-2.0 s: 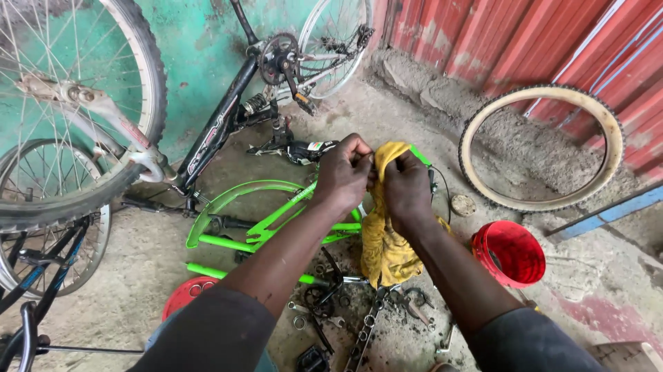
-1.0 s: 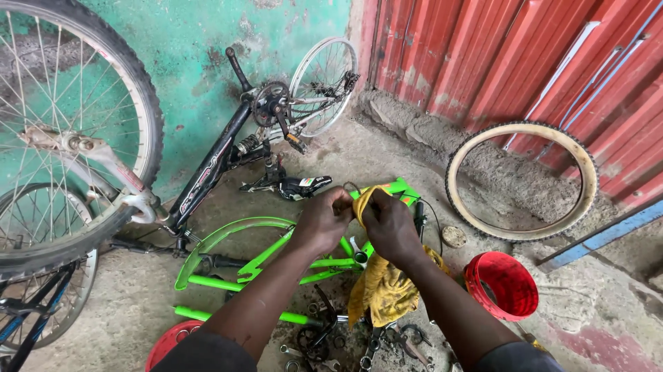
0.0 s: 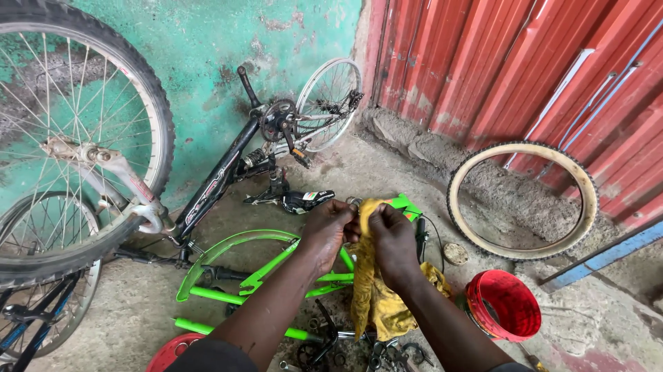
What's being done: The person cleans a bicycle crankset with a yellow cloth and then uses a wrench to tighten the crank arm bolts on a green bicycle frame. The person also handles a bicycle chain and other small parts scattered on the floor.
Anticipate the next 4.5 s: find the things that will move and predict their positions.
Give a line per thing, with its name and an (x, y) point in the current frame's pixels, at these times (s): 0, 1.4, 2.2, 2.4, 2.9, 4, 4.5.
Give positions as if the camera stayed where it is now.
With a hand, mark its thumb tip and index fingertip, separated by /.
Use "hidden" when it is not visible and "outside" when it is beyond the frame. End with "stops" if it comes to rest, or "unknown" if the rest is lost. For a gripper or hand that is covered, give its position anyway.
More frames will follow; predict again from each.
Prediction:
yellow cloth: (381, 289) (390, 292) (385, 289) (379, 282) (383, 289) (379, 294) (386, 276)
small metal bearing ring: (354, 206) (363, 215) (365, 216) (367, 210) (367, 209) (362, 215) (359, 213)
left hand: (355, 207)/(353, 214) (356, 218)/(358, 211) (359, 219)/(361, 214) (363, 210)/(365, 203) (363, 215)/(368, 199) (357, 217)/(364, 211) (358, 217)/(363, 212)
right hand: (374, 204)/(365, 217) (372, 216)/(369, 225) (376, 221)/(375, 232) (384, 208)/(370, 219) (374, 207)/(375, 212) (373, 220)/(372, 233) (412, 202)/(395, 218)

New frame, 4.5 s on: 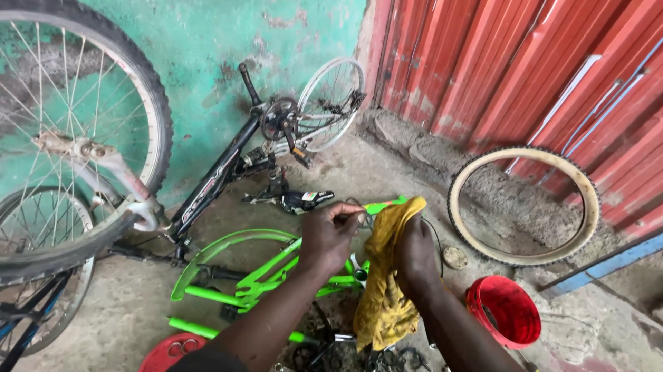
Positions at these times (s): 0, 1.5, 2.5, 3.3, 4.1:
yellow cloth: (385, 279) (425, 301) stops
black crankset with chainring and pedal: (309, 356) (317, 341) (385, 242) (379, 223) (369, 213)
small metal bearing ring: (359, 214) (349, 277) hidden hidden hidden
left hand: (358, 218)/(363, 213) (310, 347)/(300, 354) (350, 222)/(371, 231) (371, 226)/(371, 227) (362, 214)/(362, 224)
right hand: (414, 205)/(396, 220) (352, 287)/(345, 274) (447, 151)/(436, 169) (392, 207)/(393, 209) (426, 188)/(436, 177)

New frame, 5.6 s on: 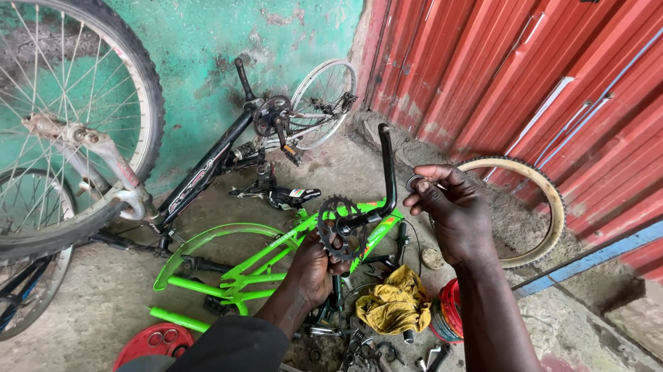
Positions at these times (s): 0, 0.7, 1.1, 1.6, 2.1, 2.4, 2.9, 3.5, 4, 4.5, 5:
black crankset with chainring and pedal: (342, 227) (337, 225) (304, 298) (296, 326) (307, 333) (310, 330) (305, 334) (301, 336) (296, 340) stops
small metal bearing ring: (416, 184) (391, 211) hidden hidden hidden hidden hidden hidden hidden hidden hidden
left hand: (336, 232)/(334, 229) (332, 230)/(333, 243) (304, 301)/(303, 302) (293, 331)/(295, 324) (307, 329)/(305, 339) (310, 334)/(306, 340) (307, 336)/(301, 337) (301, 338)/(297, 339) (296, 345)/(293, 337) (295, 346)/(293, 343) (294, 346)/(293, 343)
right hand: (420, 186)/(417, 174) (394, 201)/(392, 200) (362, 287)/(362, 290) (368, 350)/(368, 351) (370, 333)/(371, 336) (369, 328)/(369, 327) (366, 331)/(368, 331) (371, 338)/(371, 344) (365, 326)/(372, 332) (367, 327)/(369, 331) (374, 327)/(373, 330)

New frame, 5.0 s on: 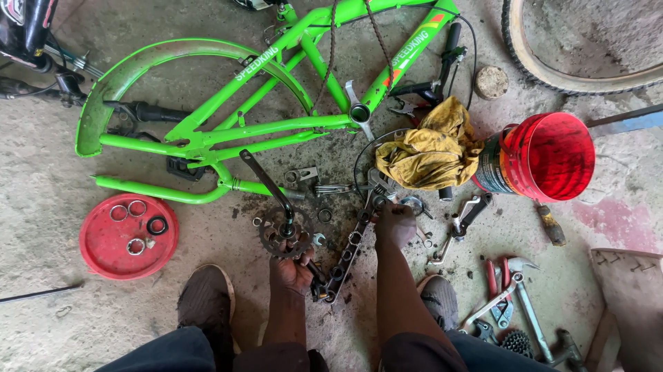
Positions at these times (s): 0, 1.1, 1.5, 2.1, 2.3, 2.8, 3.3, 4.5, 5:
yellow cloth: (430, 148) (430, 148) (430, 148) (430, 148) (430, 148) (430, 148) (430, 148) (579, 45) (468, 99)
black crankset with chainring and pedal: (286, 232) (288, 233) (287, 232) (284, 237) (292, 233) (285, 228) (273, 222) stops
left hand: (283, 237)/(281, 236) (284, 236)/(282, 238) (286, 235)/(284, 235) (292, 238)/(298, 240) (286, 232)/(294, 236) (276, 210)/(271, 217) (264, 225)/(250, 221) (346, 235)/(342, 230) (352, 239)/(345, 227)
right hand: (392, 209)/(390, 212) (394, 201)/(395, 200) (372, 234)/(372, 241) (371, 221)/(357, 224) (332, 200)/(304, 202) (332, 206)/(315, 214) (328, 203)/(336, 220) outside (477, 95)/(522, 49)

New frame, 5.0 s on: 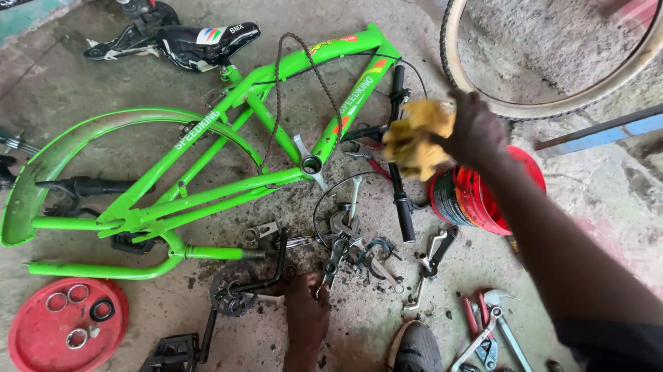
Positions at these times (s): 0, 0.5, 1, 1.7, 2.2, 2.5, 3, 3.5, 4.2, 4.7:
slim silver spanner: (354, 198) (354, 198) (361, 208) (367, 205) (367, 205) (367, 205) (367, 205) (368, 206) (375, 211) (375, 211)
metal brake caliper: (379, 258) (379, 258) (379, 258) (379, 258) (370, 251) (368, 259) (362, 249) hidden hidden (390, 267)
long multi-hole wrench: (330, 269) (329, 273) (327, 277) (327, 278) (323, 277) (325, 278) (327, 281) (333, 287) (337, 283) (340, 280)
left hand: (324, 289)/(316, 276) (333, 295)/(322, 277) (327, 298)/(318, 279) (326, 303)/(315, 284) (324, 298)/(313, 285) (328, 296)/(316, 282) (328, 299)/(319, 282) (329, 301)/(326, 285) (341, 303)/(330, 283) (338, 299)/(333, 281)
right hand: (424, 136)/(458, 92) (360, 216)/(352, 219) (372, 202)/(368, 194) (371, 216)/(373, 218) (368, 265)/(375, 239) (372, 275)/(383, 251) (369, 254)/(372, 227) (362, 248)/(362, 227) (367, 252)/(366, 232) (396, 182)/(412, 176)

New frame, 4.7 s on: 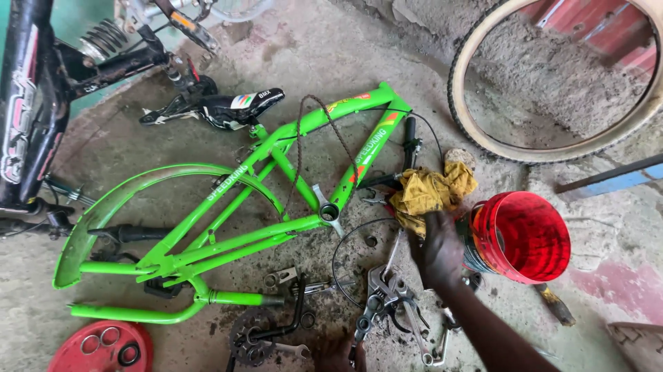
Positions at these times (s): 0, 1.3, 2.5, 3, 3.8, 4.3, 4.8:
yellow cloth: (431, 191) (390, 252) (413, 213) stops
black crankset with chainring and pedal: (253, 336) (253, 336) (253, 336) (253, 336) (253, 336) (266, 337) (290, 334)
long multi-hole wrench: (362, 329) hidden hidden outside stops
left hand: (359, 349)/(354, 328) (331, 266)/(365, 255) (398, 310)/(396, 324) (324, 306)/(323, 320) (285, 328)/(287, 327) (251, 351)/(237, 342) (304, 351)/(297, 343)
right hand: (411, 227)/(425, 221) (356, 299)/(360, 251) (425, 245)/(439, 237) (385, 333)/(378, 314) (380, 348)/(371, 326) (368, 353)/(361, 338) (370, 351)/(365, 335)

